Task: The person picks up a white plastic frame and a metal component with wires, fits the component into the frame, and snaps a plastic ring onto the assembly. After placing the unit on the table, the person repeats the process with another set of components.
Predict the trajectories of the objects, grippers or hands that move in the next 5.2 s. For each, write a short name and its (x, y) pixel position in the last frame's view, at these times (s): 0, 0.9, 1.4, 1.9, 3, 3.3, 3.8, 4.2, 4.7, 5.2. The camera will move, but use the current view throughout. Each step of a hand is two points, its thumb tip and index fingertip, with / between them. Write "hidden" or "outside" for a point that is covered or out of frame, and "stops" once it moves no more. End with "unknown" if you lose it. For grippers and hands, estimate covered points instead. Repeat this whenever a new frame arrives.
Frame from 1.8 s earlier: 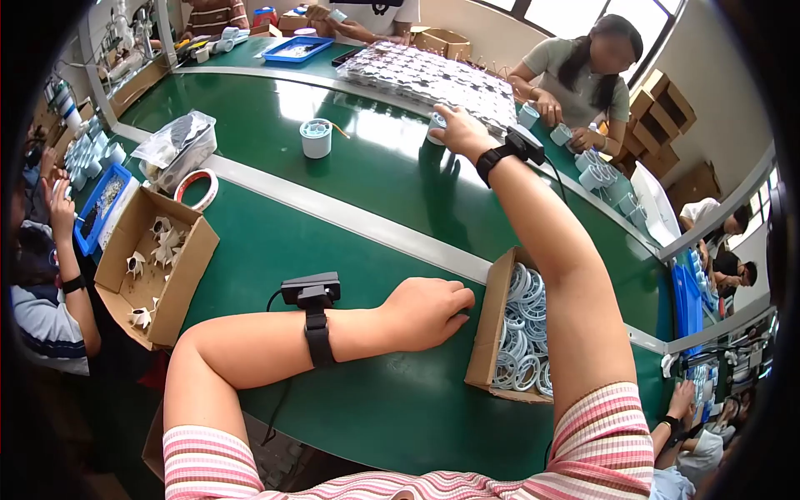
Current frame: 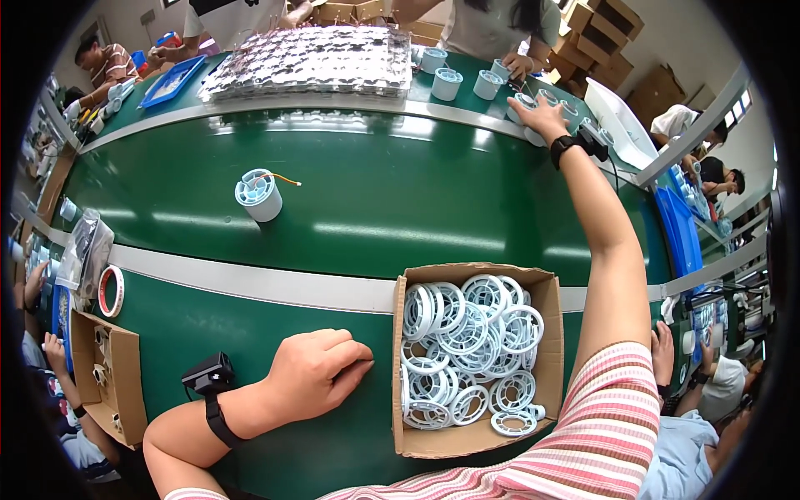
light blue housing with metal disc and wires: hidden (517, 404) (433, 431) (361, 443) (437, 485) (441, 478) (446, 480) (446, 488) stops
light blue housing with metal disc and wires: hidden hidden (308, 446) (309, 465) stops
light blue housing with metal disc and wires: hidden (526, 385) (309, 396) (314, 426) stops
light blue spoked plastic ring: hidden hidden hidden hidden (485, 465) (484, 459) (448, 497) stops
left hand: (364, 365)/(364, 360) (360, 325)/(356, 317) (308, 263)/(306, 261) (329, 388)/(328, 367) (424, 485)/(443, 463) (431, 495)/(447, 450) (434, 493)/(457, 450) (428, 495)/(451, 453) (419, 498)/(452, 454) outside/(450, 456)
right hand: (508, 102)/(538, 98) (492, 459)/(518, 408) (320, 462)/(302, 427) (524, 306)/(534, 275) (478, 456)/(502, 426) (478, 459)/(509, 428) (448, 493)/(470, 465) (450, 496)/(456, 474) stops

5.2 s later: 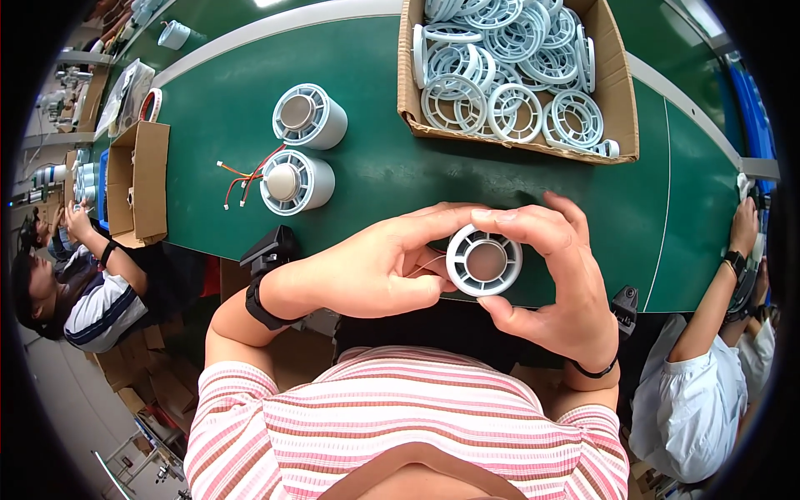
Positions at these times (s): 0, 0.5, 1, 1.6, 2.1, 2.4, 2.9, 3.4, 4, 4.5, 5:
light blue housing with metal disc and wires: (482, 260) (485, 261) (503, 258) (702, 209) hidden hidden hidden hidden hidden hidden hidden
light blue housing with metal disc and wires: (296, 182) (296, 182) (296, 182) (354, 200) (447, 220) (446, 211) (461, 215) (470, 216) (475, 219) (476, 222) (656, 203)
light blue spoked plastic ring: (484, 260) (485, 261) (504, 258) (705, 210) hidden hidden hidden hidden hidden hidden hidden
light blue spoked plastic ring: (514, 114) (514, 114) (514, 114) (514, 114) (556, 91) (548, 222) (529, 227) (482, 230) (473, 219) (477, 222) (668, 204)
left hand: (437, 287)/(492, 216) (473, 274)/(495, 220) (449, 305)/(471, 214) (329, 227)/(362, 163) (435, 247)/(474, 189) (450, 246)/(469, 172) (442, 254)/(473, 183) (449, 254)/(488, 184) (451, 254)/(489, 186) (471, 227)/(495, 187) (337, 145)/(323, 73)
right hand: (492, 293)/(496, 224) (488, 292)/(493, 226) (505, 276)/(492, 238) (605, 128)/(601, 106) (567, 82)/(564, 64) (568, 206)/(571, 183) (528, 260)/(530, 214) (485, 263)/(523, 173) (477, 256)/(495, 178) (468, 261)/(486, 182) (640, 217)/(662, 177)

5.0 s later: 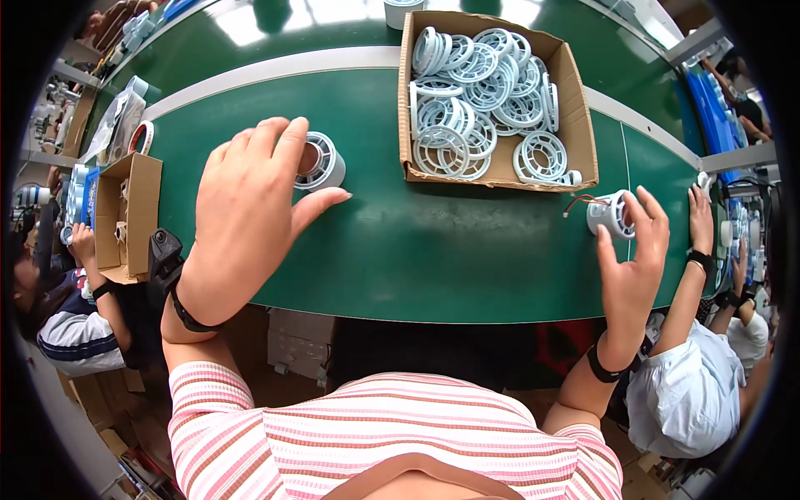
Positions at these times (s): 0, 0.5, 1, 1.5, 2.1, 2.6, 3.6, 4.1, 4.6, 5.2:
light blue housing with metal disc and wires: (612, 215) (656, 209) hidden hidden hidden hidden hidden hidden hidden hidden
light blue housing with metal disc and wires: (315, 162) (454, 239) (450, 241) (456, 249) (467, 258) (466, 255) (470, 249) (522, 270) (658, 212) (658, 212)
light blue spoked plastic ring: (624, 214) (663, 209) hidden hidden hidden hidden hidden hidden hidden hidden
light blue spoked plastic ring: (441, 152) (448, 151) (524, 230) (515, 248) (468, 257) (467, 256) (472, 256) (550, 259) (666, 210) hidden
left hand: (332, 190)/(323, 125) (438, 268)/(473, 212) (448, 278)/(465, 196) (439, 286)/(469, 219) (447, 290)/(480, 226) (452, 290)/(481, 227) (466, 268)/(480, 229) (481, 256)/(491, 217) (448, 201)/(473, 226) (448, 244)/(428, 269)
right hand: (601, 230)/(616, 192) (476, 134)/(475, 115) (532, 255)/(525, 242) (516, 277)/(519, 234) (463, 290)/(475, 221) (458, 290)/(474, 224) (465, 293)/(479, 222) (535, 270)/(543, 227) (627, 237)/(645, 212) (610, 234)/(613, 218)

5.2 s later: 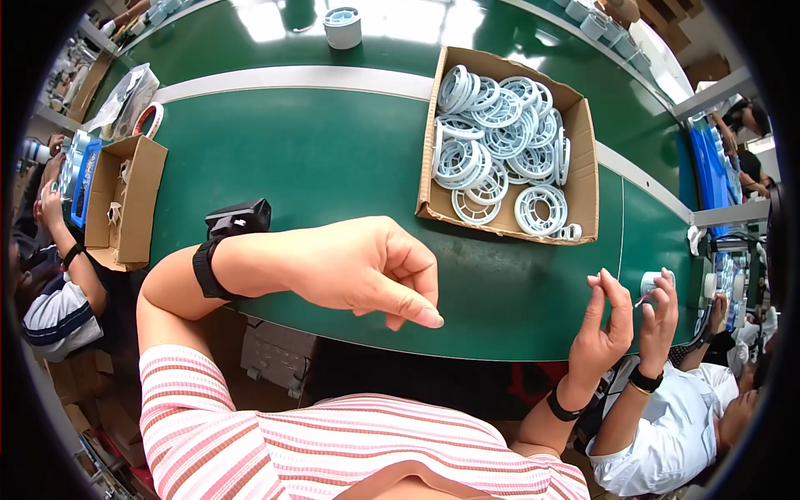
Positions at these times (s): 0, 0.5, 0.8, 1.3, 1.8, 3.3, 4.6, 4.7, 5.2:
light blue cylindrical housing with wire: (342, 27) (342, 27) (374, 13) (275, 194) (304, 275) (307, 251) (347, 237) (349, 246) (357, 255)
cardboard box of plastic rings: (509, 147) (509, 147) (511, 144) (529, 146) (513, 146) stops
left hand: (440, 287)/(417, 306) (381, 81)/(348, 80) (402, 37)/(394, 6) (352, 200)/(373, 177) (344, 259)/(343, 244) outside outside stops
right hand: (596, 289)/(602, 274) (598, 183)/(606, 159) (591, 183)/(588, 154) (609, 179)/(614, 156) (354, 285)/(352, 227) (370, 283)/(347, 228) (361, 264)/(360, 252) (359, 275)/(359, 255) (368, 305)/(354, 250)

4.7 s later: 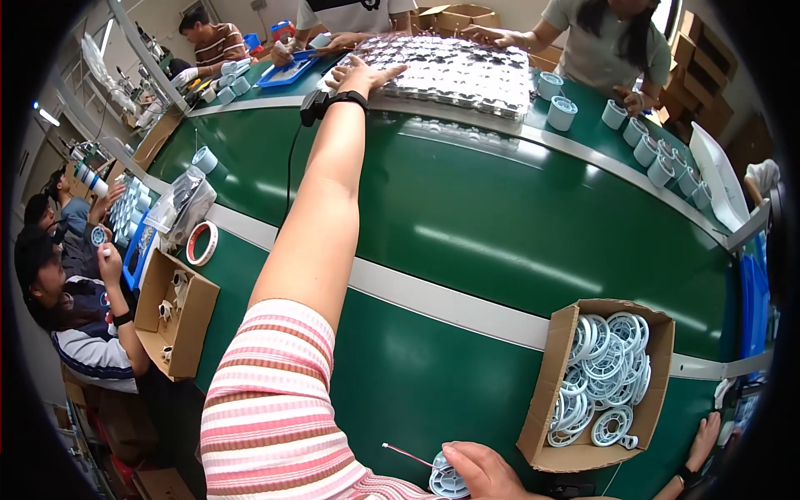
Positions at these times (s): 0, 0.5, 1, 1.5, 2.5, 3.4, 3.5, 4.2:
light blue cylindrical housing with wire: (451, 476) (452, 478) (453, 476) (451, 467) (435, 472) stops
bunch of wired white and metal discs: hidden hidden (366, 69) (364, 63) (470, 404) stops
bunch of wired white and metal discs: hidden hidden hidden hidden hidden (450, 356) (450, 356) (467, 345)
left hand: (409, 67)/(350, 54) (409, 68)/(353, 50) (390, 57)/(372, 55) (343, 32)/(354, 35) (444, 157)/(482, 184) (451, 336)/(462, 325) (448, 339)/(460, 327) (450, 351)/(474, 342)
right hand: (444, 476)/(442, 452) (443, 490)/(442, 454) (444, 486)/(442, 454) (439, 478)/(441, 439) (422, 479)/(427, 451) stops

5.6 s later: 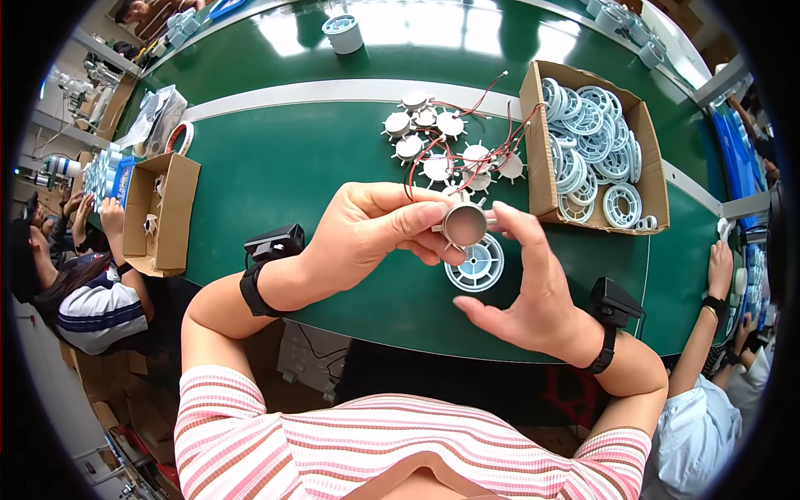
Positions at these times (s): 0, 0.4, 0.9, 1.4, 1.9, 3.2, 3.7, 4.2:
light blue cylindrical housing with wire: (474, 262) (474, 262) (474, 262) (480, 260) (479, 262) (473, 275) (468, 284) (491, 294)
metal disc component with red wires: (464, 225) (482, 257) (488, 261) (489, 264) (490, 266) (490, 279) (482, 298) (486, 292)
left hand: (430, 206)/(459, 212) (447, 235)/(475, 238) (445, 243)/(458, 237) (452, 251)/(457, 253) (451, 256)/(458, 257) (468, 308)/(502, 246) (472, 302)/(505, 233) (446, 317)/(486, 254)
right hand: (463, 297)/(493, 219) (477, 306)/(490, 260) (494, 288)/(495, 258) (497, 289)/(496, 265) (498, 288)/(497, 265) (495, 308)/(486, 280) (474, 337)/(479, 303) (456, 314)/(464, 270)

